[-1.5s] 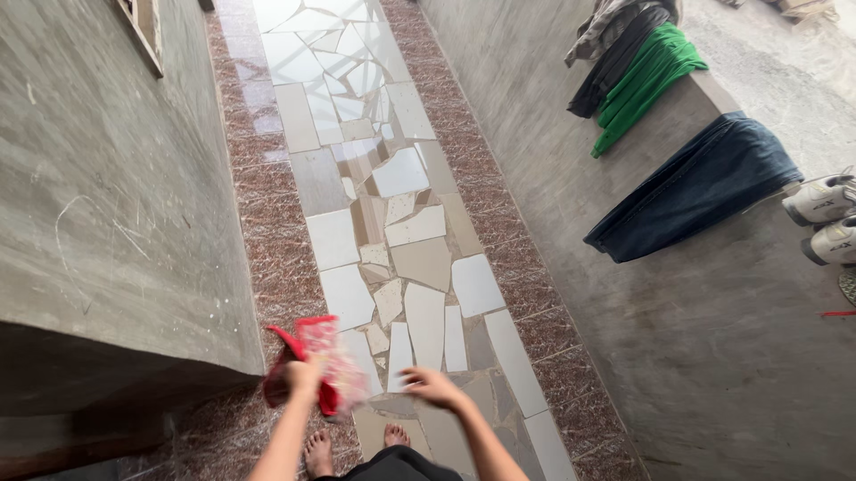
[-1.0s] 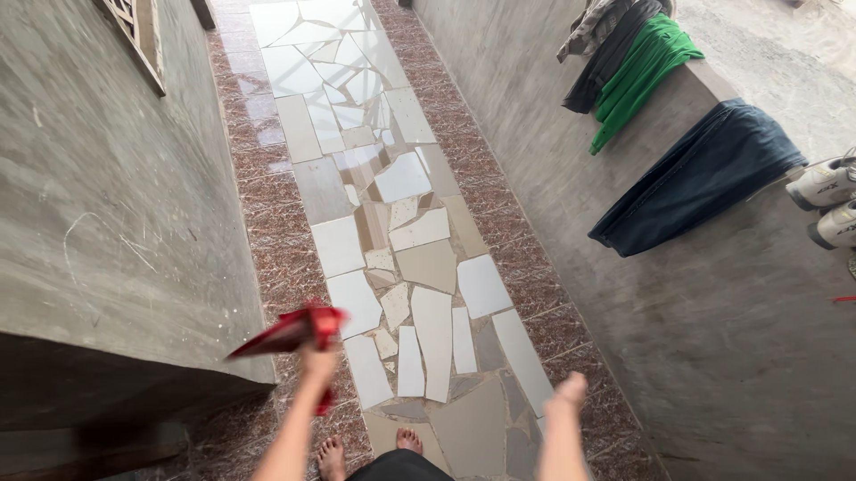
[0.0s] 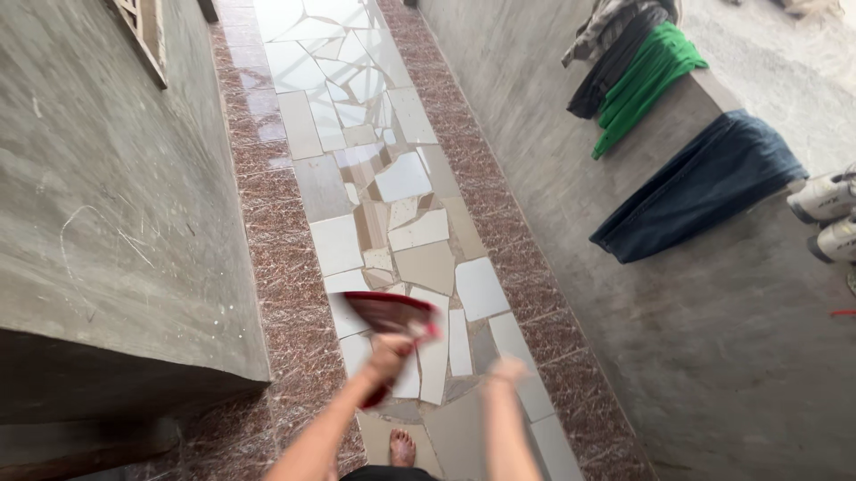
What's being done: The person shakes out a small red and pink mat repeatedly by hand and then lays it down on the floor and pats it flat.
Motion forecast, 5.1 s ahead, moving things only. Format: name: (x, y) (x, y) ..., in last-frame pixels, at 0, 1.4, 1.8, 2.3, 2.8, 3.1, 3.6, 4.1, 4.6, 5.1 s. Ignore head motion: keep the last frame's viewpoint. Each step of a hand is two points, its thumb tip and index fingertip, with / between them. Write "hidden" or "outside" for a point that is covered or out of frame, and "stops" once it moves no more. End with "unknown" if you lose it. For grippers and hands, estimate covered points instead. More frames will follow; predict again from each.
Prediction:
small red and pink mat: (392, 325) (265, 327) (437, 338) (248, 335) (364, 333) (246, 340) (399, 347) (274, 332) (288, 347) (336, 337)
left hand: (413, 340)/(409, 352) (279, 303)/(280, 319) (442, 339)/(442, 317) (271, 308)/(265, 302) (385, 345)/(391, 335) (269, 310)/(263, 315) (411, 350)/(412, 334) (301, 313)/(300, 320) (331, 332)/(333, 338) (351, 328)/(353, 328)
right hand: (489, 342)/(487, 342) (520, 338)/(526, 332) (472, 329)/(471, 325) (572, 338)/(570, 333) (404, 330)/(399, 321) (511, 321)/(504, 322) (394, 325)/(388, 315) (587, 353)/(584, 351) (379, 329)/(377, 324) (581, 355)/(577, 353)

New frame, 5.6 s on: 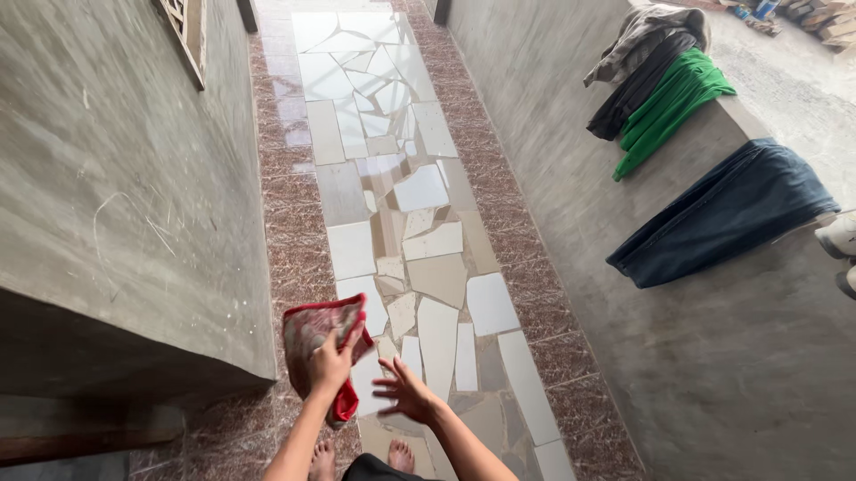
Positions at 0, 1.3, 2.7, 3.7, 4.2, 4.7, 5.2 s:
small red and pink mat: (325, 347) (420, 363) (428, 351) (516, 312) (476, 319) (546, 323) (456, 306)
left hand: (354, 328)/(343, 323) (369, 298)/(369, 304) (440, 363)/(443, 339) (313, 266)/(306, 264) (392, 274)/(372, 262) (328, 272)/(319, 274) (380, 261)/(364, 254)
right hand: (397, 352)/(380, 355) (473, 349)/(483, 340) (448, 340)/(441, 348) (473, 324)/(474, 315) (502, 314)/(496, 311) (501, 330)/(502, 331) (509, 315)/(505, 304)

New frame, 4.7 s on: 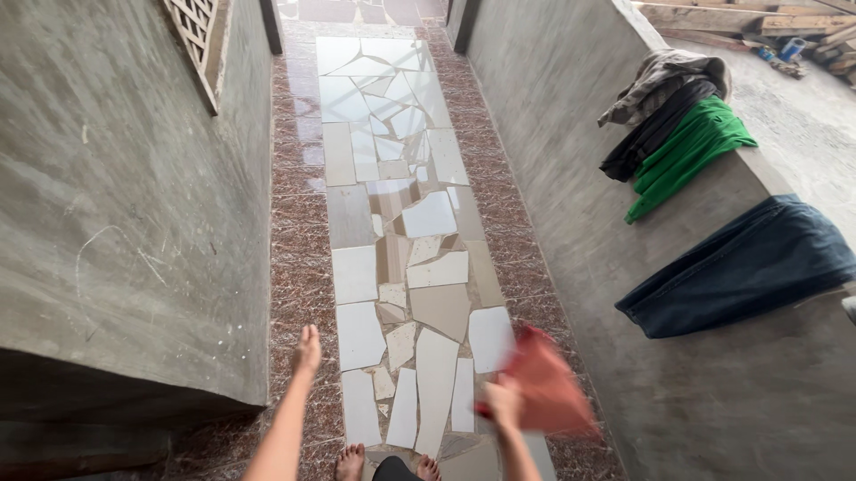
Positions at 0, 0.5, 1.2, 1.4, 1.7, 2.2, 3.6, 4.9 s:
small red and pink mat: (539, 385) (446, 359) (346, 363) (432, 364) (608, 417) (353, 372) (583, 410) (427, 359)
left hand: (314, 319)/(306, 318) (370, 309)/(354, 298) (373, 312)/(366, 304) (379, 301)/(369, 291) (308, 308)/(293, 308) (363, 317)/(351, 316) (283, 346)/(273, 352) (340, 315)/(338, 325)
right hand: (491, 389)/(493, 390) (500, 374)/(497, 361) (389, 371)/(390, 372) (470, 358)/(468, 360) (565, 378)/(570, 384) (394, 381)/(384, 375) (557, 361)/(548, 375) (411, 364)/(410, 369)

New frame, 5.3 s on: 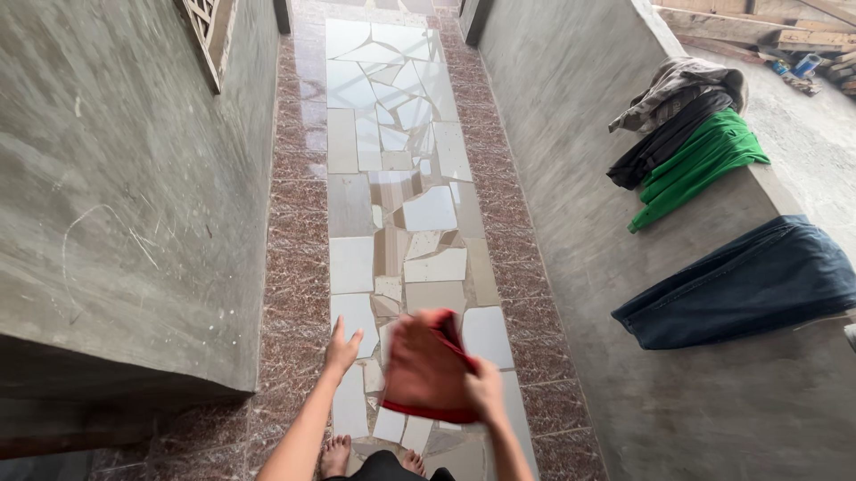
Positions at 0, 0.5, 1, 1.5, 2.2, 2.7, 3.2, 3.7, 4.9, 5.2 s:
small red and pink mat: (429, 367) (533, 415) (465, 369) (441, 367) (586, 434) (397, 374) (560, 399) (454, 371) (445, 374) (362, 355)
left hand: (367, 317)/(341, 297) (325, 329)/(315, 327) (392, 312)/(376, 294) (327, 320)/(340, 338) (306, 324)/(289, 319) (371, 315)/(344, 299) (305, 320)/(288, 319) (366, 312)/(350, 306) (425, 352)/(431, 362) (356, 330)/(360, 338)
right hand: (470, 370)/(463, 355) (484, 364)/(485, 363) (503, 354)/(498, 369) (402, 351)/(400, 363) (552, 381)/(548, 401) (434, 346)/(428, 367) (506, 352)/(505, 367) (482, 351)/(472, 365) (395, 380)/(399, 360) (511, 375)/(506, 372)

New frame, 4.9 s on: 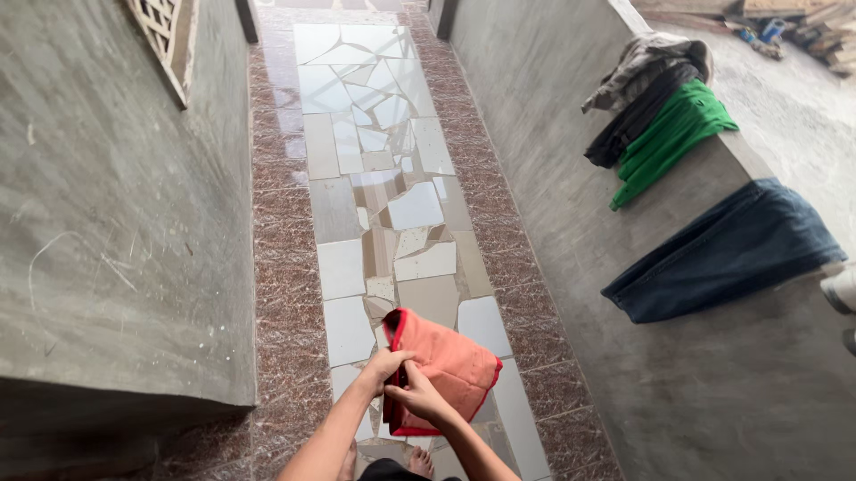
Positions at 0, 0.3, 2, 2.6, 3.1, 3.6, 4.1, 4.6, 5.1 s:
small red and pink mat: (439, 370) (355, 360) (323, 351) (435, 385) (243, 355) (408, 373) (302, 359) (319, 365) (382, 365)
left hand: (417, 351)/(424, 359) (347, 336)/(352, 343) (326, 324)/(329, 333) (440, 374)/(440, 376) (293, 309)/(286, 320) (403, 351)/(408, 360) (343, 328)/(341, 356) (328, 331)/(324, 352) (394, 340)/(393, 360)
right hand: (389, 381)/(391, 361) (505, 364)/(500, 362) (427, 316)/(424, 312) (484, 335)/(476, 335) (557, 358)/(554, 357) (431, 328)/(415, 331) (578, 385)/(562, 380) (420, 326)/(404, 326) (543, 372)/(541, 368)

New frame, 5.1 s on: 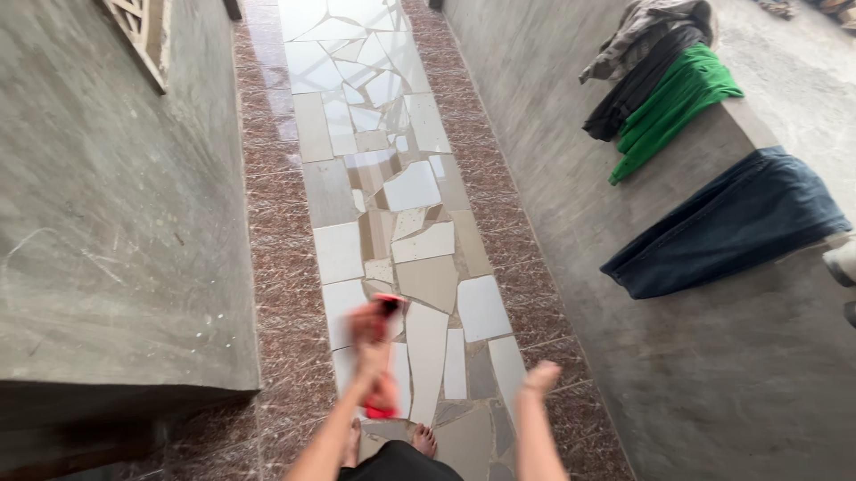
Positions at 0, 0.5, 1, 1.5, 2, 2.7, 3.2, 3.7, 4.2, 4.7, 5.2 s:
small red and pink mat: (376, 350) (277, 338) (446, 375) (257, 354) (367, 340) (439, 374) (265, 357) (372, 352) (301, 352) (322, 355) (356, 340)
left hand: (387, 325)/(387, 344) (287, 300)/(288, 320) (435, 362)/(436, 359) (293, 313)/(283, 317) (374, 328)/(374, 348) (433, 353)/(434, 350) (297, 305)/(291, 330) (397, 332)/(395, 320) (338, 311)/(335, 343) (304, 314)/(307, 344) (365, 311)/(366, 327)
right hand: (538, 352)/(537, 348) (460, 317)/(455, 314) (481, 328)/(470, 328) (549, 348)/(548, 343) (408, 308)/(394, 303) (464, 328)/(456, 324) (559, 336)/(551, 332) (405, 322)/(397, 323) (573, 360)/(567, 357) (457, 314)/(443, 312) (529, 346)/(522, 349)

